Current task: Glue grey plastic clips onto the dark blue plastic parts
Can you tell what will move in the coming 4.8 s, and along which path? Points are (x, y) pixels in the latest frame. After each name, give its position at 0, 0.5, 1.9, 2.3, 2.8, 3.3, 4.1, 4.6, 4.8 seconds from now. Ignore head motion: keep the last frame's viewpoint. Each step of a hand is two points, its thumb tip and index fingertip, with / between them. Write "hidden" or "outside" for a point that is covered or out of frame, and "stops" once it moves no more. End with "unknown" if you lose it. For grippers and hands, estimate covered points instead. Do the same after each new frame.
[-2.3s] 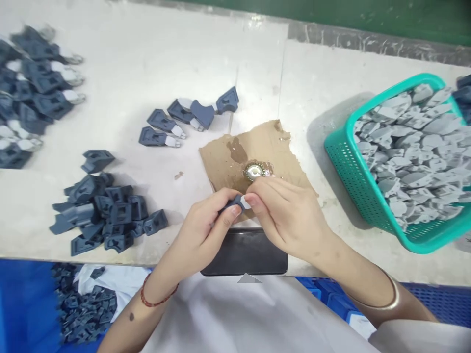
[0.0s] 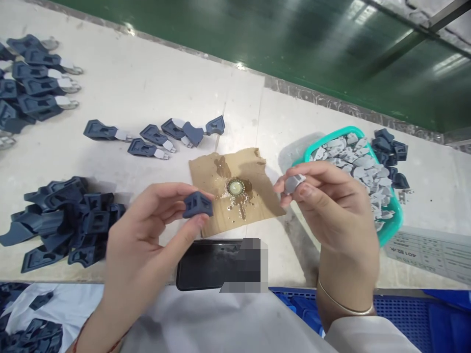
dark blue plastic part: (197, 205) (229, 214) (221, 212) (224, 215) (221, 216) (220, 217) (186, 195) (169, 168) (169, 168)
grey plastic clip: (294, 183) (260, 190) (253, 194) (240, 205) (233, 205) (234, 207) (202, 181) (175, 154) (175, 154)
left hand: (206, 211)/(199, 195) (229, 218)/(226, 203) (230, 215)/(226, 199) (230, 224)/(233, 205) (232, 220)/(233, 206) (231, 218)/(227, 216) (210, 201)/(203, 176) unknown
right hand: (293, 186)/(290, 175) (252, 182)/(264, 191) (246, 176)/(264, 198) (237, 188)/(249, 209) (228, 191)/(249, 217) (229, 192)/(247, 215) (318, 177)/(306, 180) (336, 187)/(329, 191) unknown

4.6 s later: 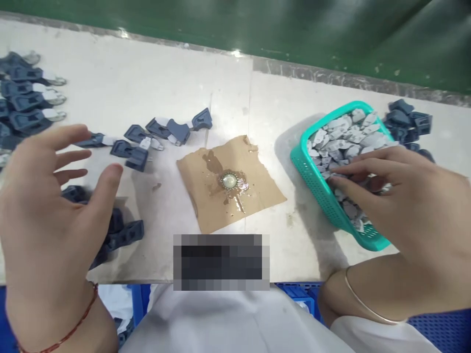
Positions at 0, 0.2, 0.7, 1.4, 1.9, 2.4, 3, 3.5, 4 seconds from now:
dark blue plastic part: (131, 232) (131, 232) (130, 232) (207, 226) (206, 211) (213, 211) (211, 212) (209, 215) (207, 217)
grey plastic clip: hidden hidden (268, 187) (234, 182) (232, 181) (229, 195) (219, 203) (223, 208) (220, 212)

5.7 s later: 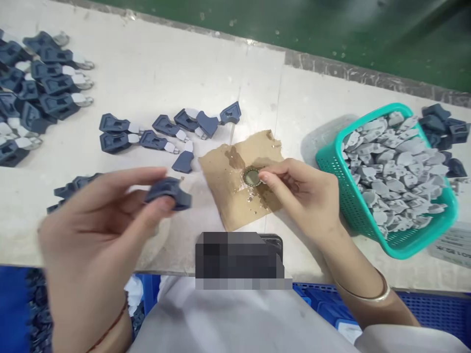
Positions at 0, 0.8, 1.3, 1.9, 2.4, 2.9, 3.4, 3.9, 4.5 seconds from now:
dark blue plastic part: (169, 193) (226, 203) (229, 209) (224, 210) (155, 187) (72, 160) stops
grey plastic clip: (261, 176) (266, 189) (249, 201) (240, 204) (166, 177) (87, 148) stops
dark blue plastic part: hidden (143, 201) (143, 201) (143, 201) (143, 201) (143, 201) (139, 199) (196, 202) (222, 206)
left hand: (179, 200)/(175, 177) (235, 200)/(237, 199) (239, 203)/(248, 203) (239, 204)/(244, 210) unknown
right hand: (262, 176)/(261, 183) (266, 173)/(268, 183) (251, 189)/(253, 195) (243, 197)/(248, 213) (368, 158)/(351, 156) (367, 179)/(361, 170) (361, 177)/(340, 166) (350, 164)/(345, 161) (354, 169)/(343, 161)

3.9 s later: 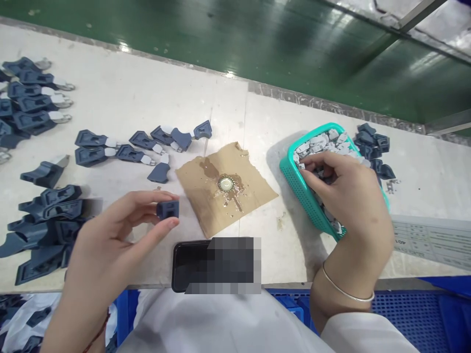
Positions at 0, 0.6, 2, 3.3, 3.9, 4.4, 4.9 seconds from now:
dark blue plastic part: (168, 209) (193, 212) (210, 210) (204, 216) (208, 215) (205, 213) (129, 172)
grey plastic clip: hidden (292, 178) (243, 180) (220, 210) (223, 209) (220, 209) (147, 170)
left hand: (177, 211)/(170, 204) (202, 217)/(206, 203) (206, 208)/(206, 202) (209, 214)/(210, 208) (214, 214)/(213, 202) (210, 215)/(209, 207) (86, 174)/(59, 155)
right hand: (303, 171)/(300, 169) (289, 174)/(281, 168) (240, 172)/(234, 176) (213, 196)/(224, 214) (215, 199)/(221, 216) (215, 206)/(213, 211) (309, 170)/(312, 154)

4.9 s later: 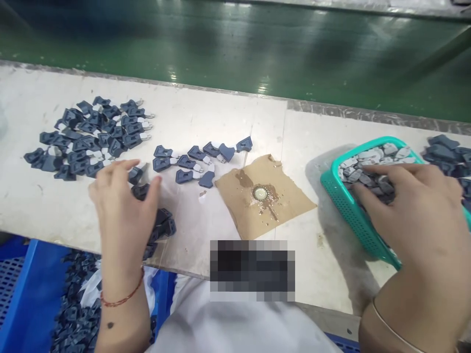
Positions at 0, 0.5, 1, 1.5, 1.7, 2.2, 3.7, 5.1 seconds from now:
dark blue plastic part: (135, 175) (132, 170) (144, 142) stops
grey plastic clip: (144, 168) (141, 163) (153, 135) stops
dark blue plastic part: hidden (143, 187) (142, 190) (180, 194) (226, 202) (244, 211) (246, 217) (197, 162)
grey plastic clip: hidden hidden (349, 179) (351, 183) (315, 191) (268, 191) (255, 216) (210, 160)
left hand: (163, 175)/(149, 161) (137, 171)/(134, 167) (152, 186)/(149, 190) (183, 185)/(174, 181) (237, 203)/(234, 197) (257, 216)/(254, 211) (251, 215)/(252, 230) (175, 194)/(164, 183)
right hand: (360, 185)/(364, 169) (349, 182)/(350, 175) (354, 188)/(353, 185) (353, 178)/(344, 174) (315, 184)/(307, 185) (267, 190)/(274, 203) (251, 204)/(257, 220) (345, 181)/(343, 177)

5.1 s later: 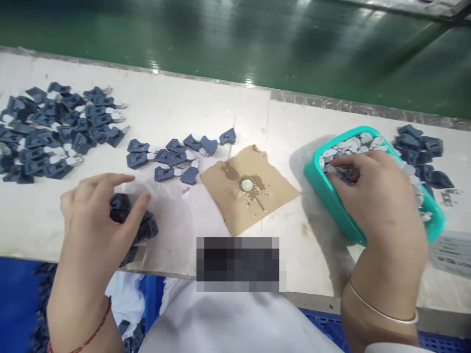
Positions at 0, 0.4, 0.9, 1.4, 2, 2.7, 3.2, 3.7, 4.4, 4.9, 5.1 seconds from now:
dark blue plastic part: hidden (134, 223) (128, 220) (167, 214) (219, 206) (222, 205) (226, 205) (231, 210) (230, 212) (228, 215) (222, 207)
grey plastic clip: hidden (340, 162) (291, 181) (266, 182) (258, 184) (257, 182) (251, 183) (249, 196) (239, 204) (239, 208) (239, 203)
left hand: (151, 193)/(139, 181) (144, 218)/(142, 207) (144, 207)/(139, 212) unknown
right hand: (326, 171)/(323, 167) (338, 161)/(335, 160) (290, 170)/(285, 171) (262, 182)/(261, 176) (257, 185)/(254, 178) (256, 183)/(256, 179) (251, 185)/(248, 185) (251, 189)/(257, 197) (235, 202)/(243, 210) (235, 205)/(244, 214) (268, 196)/(265, 204)

